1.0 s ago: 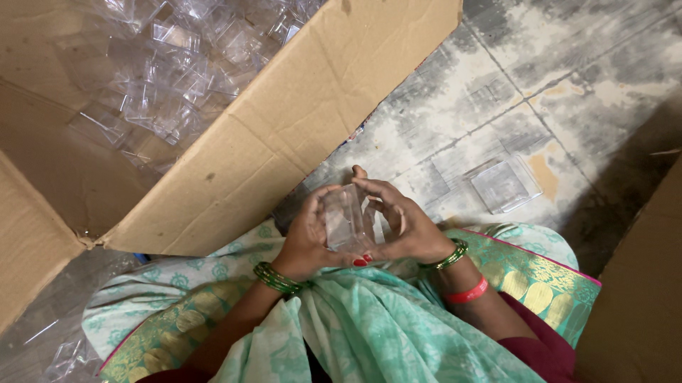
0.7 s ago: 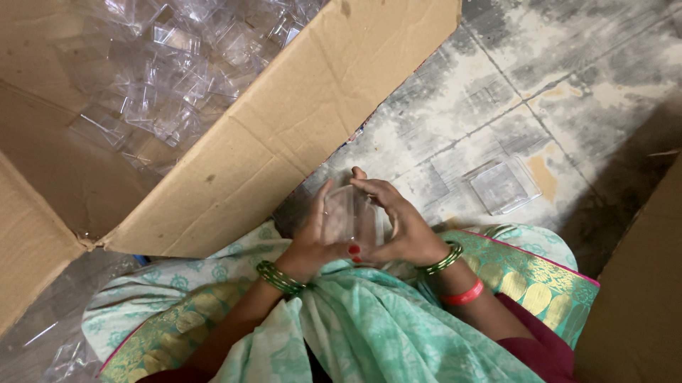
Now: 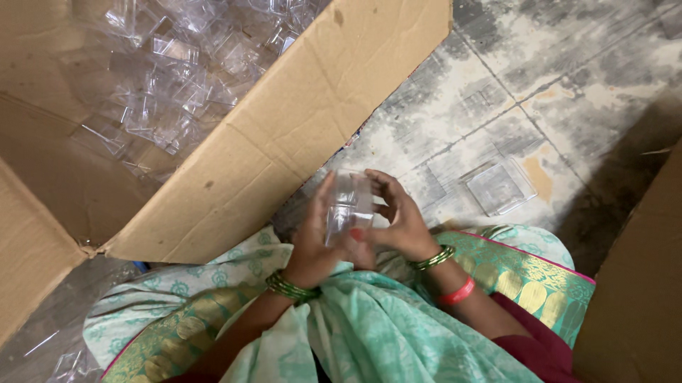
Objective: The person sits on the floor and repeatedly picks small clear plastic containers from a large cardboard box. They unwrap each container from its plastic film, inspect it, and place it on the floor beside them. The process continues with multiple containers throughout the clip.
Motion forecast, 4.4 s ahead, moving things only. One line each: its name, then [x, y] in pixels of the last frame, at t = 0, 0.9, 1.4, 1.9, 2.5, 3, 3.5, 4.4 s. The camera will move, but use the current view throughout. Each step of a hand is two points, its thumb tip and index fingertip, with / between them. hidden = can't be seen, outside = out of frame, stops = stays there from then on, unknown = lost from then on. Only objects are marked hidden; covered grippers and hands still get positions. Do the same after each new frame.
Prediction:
clear plastic container: [350, 205] [331, 221] [342, 216] [346, 217] [468, 171] [426, 186] [460, 172] [460, 172]
left hand: [353, 230]/[329, 177] [329, 210]/[320, 187] [341, 211]/[333, 191] [336, 216]/[332, 185] [185, 182]/[178, 167] [212, 146]/[151, 109] [207, 145]/[149, 106] [213, 161]/[182, 129]
right hand: [354, 235]/[363, 173] [343, 259]/[348, 186] [342, 253]/[348, 181] [348, 257]/[352, 180] [452, 201]/[490, 151] [421, 212]/[441, 163] [497, 202]/[551, 176] [546, 188]/[571, 195]

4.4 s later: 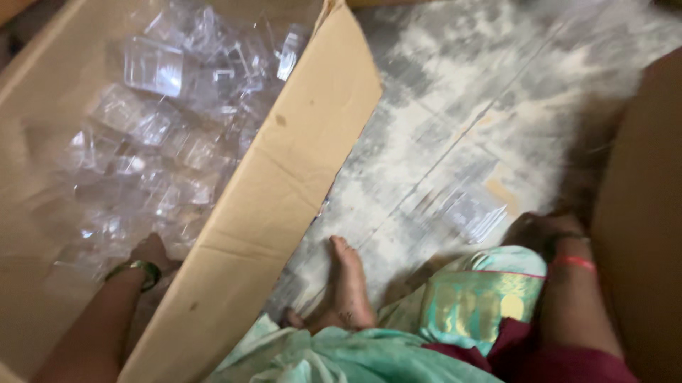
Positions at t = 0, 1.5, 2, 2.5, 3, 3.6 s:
clear plastic container: hidden [334, 306] [335, 307] [336, 301] [322, 296] [312, 318]
left hand: [196, 256]/[158, 233] [306, 277]/[313, 289] [332, 294]/[303, 273] [367, 327]/[324, 274] [342, 321]/[310, 275] [296, 326]/[313, 287]
right hand: [515, 199]/[540, 199] [513, 218]/[547, 196] [511, 227]/[554, 195] [513, 220]/[553, 192] [517, 216]/[550, 193] [348, 295]/[343, 303]

